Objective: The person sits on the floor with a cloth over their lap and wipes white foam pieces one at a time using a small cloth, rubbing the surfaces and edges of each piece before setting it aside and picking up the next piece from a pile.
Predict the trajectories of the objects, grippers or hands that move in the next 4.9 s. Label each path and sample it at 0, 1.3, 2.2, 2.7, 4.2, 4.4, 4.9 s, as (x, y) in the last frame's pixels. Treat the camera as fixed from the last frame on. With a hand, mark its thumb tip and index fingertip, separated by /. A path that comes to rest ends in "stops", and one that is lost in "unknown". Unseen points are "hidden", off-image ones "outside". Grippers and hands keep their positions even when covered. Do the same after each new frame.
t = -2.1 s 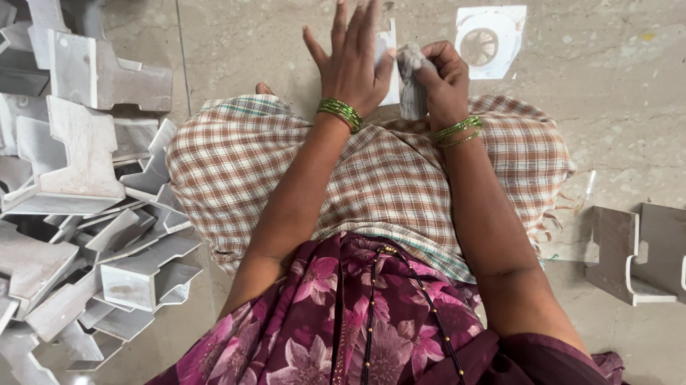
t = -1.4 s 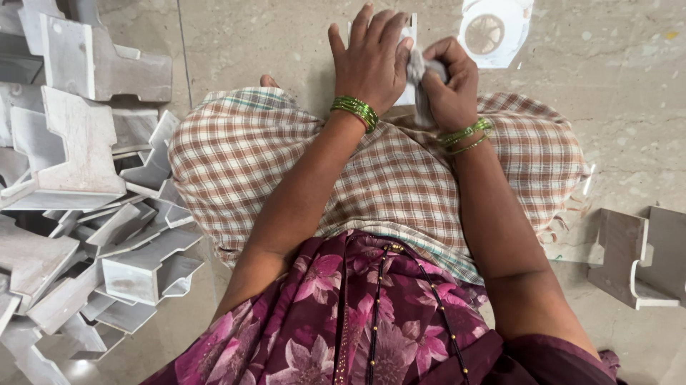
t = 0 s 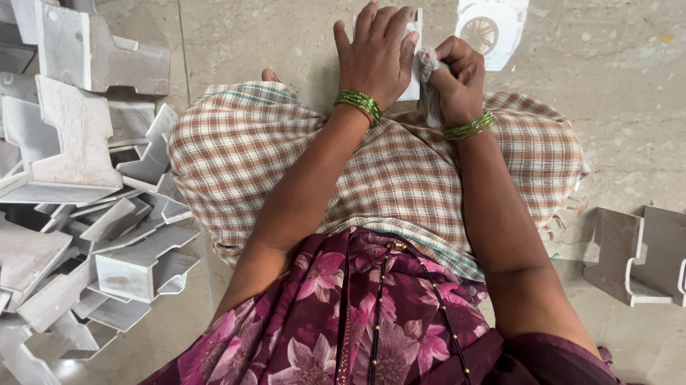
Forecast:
white foam holder piece: (394, 56) (397, 54) (396, 55) (373, 52) (350, 56) (357, 56) (358, 55)
small grey wiping cloth: (429, 79) (428, 61) (420, 71) (403, 58) (378, 50) (406, 67) (411, 62)
left hand: (412, 38)/(406, 9) (414, 35)/(407, 6) (408, 36)/(402, 12) (365, 33)/(361, 14) (350, 34)/(342, 17) stops
right hand: (432, 65)/(434, 61) (429, 60)/(430, 58) (416, 63)/(416, 51) (409, 69)/(407, 37) (390, 78)/(380, 64) (414, 70)/(407, 55) (412, 74)/(406, 64)

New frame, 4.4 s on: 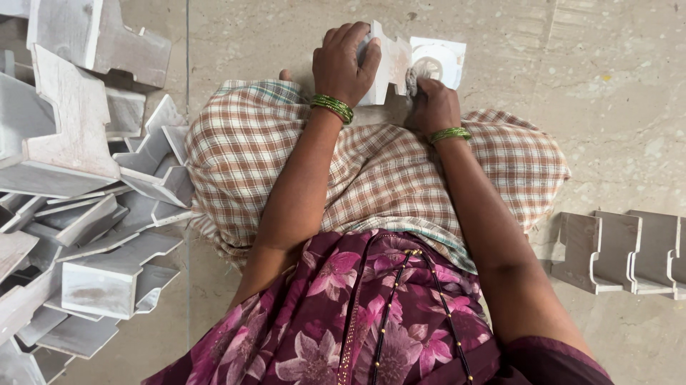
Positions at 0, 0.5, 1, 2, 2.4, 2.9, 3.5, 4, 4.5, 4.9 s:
white foam holder piece: (378, 64) (380, 63) (380, 65) (401, 58) (400, 42) (416, 60) (417, 31) (418, 32) (426, 42) (428, 45)
small grey wiping cloth: (413, 81) (416, 77) (416, 85) (441, 75) (478, 71) (475, 67) (480, 50) (425, 24) (431, 29) (443, 20)
left hand: (376, 43)/(368, 29) (374, 44)/(367, 30) (372, 42)/(365, 31) (426, 66)/(423, 45) (412, 23)/(402, 2) (439, 54)/(426, 12) (404, 94)/(397, 15) (421, 76)/outside (423, 84)/(411, 4) (424, 87)/(410, 8)
right hand: (420, 84)/(415, 70) (417, 87)/(412, 79) (430, 86)/(425, 72) (457, 72)/(459, 51) (487, 75)/(506, 63) (482, 72)/(515, 55) (496, 57)/(528, 27) (436, 38)/(429, 21) (427, 49)/(434, 36) (441, 29)/(441, 25)

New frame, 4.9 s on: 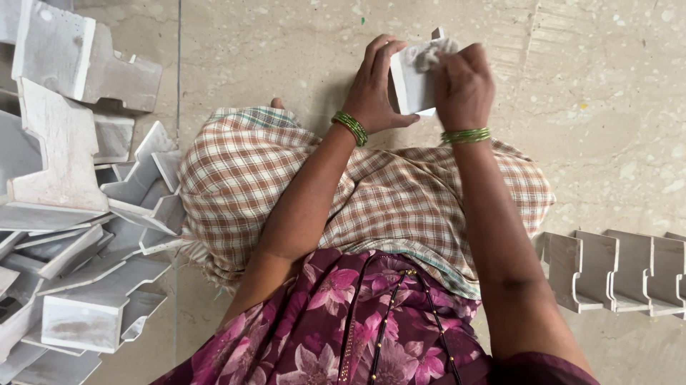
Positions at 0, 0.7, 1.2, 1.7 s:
small grey wiping cloth: (433, 56) (432, 38) (432, 68) (423, 106)
left hand: (414, 115)/(401, 43) (420, 117)/(380, 27) (425, 117)/(385, 28) (419, 115)/(408, 39)
right hand: (431, 64)/(431, 61) (429, 44)/(428, 45) (443, 68)/(441, 79) (429, 110)/(429, 109)

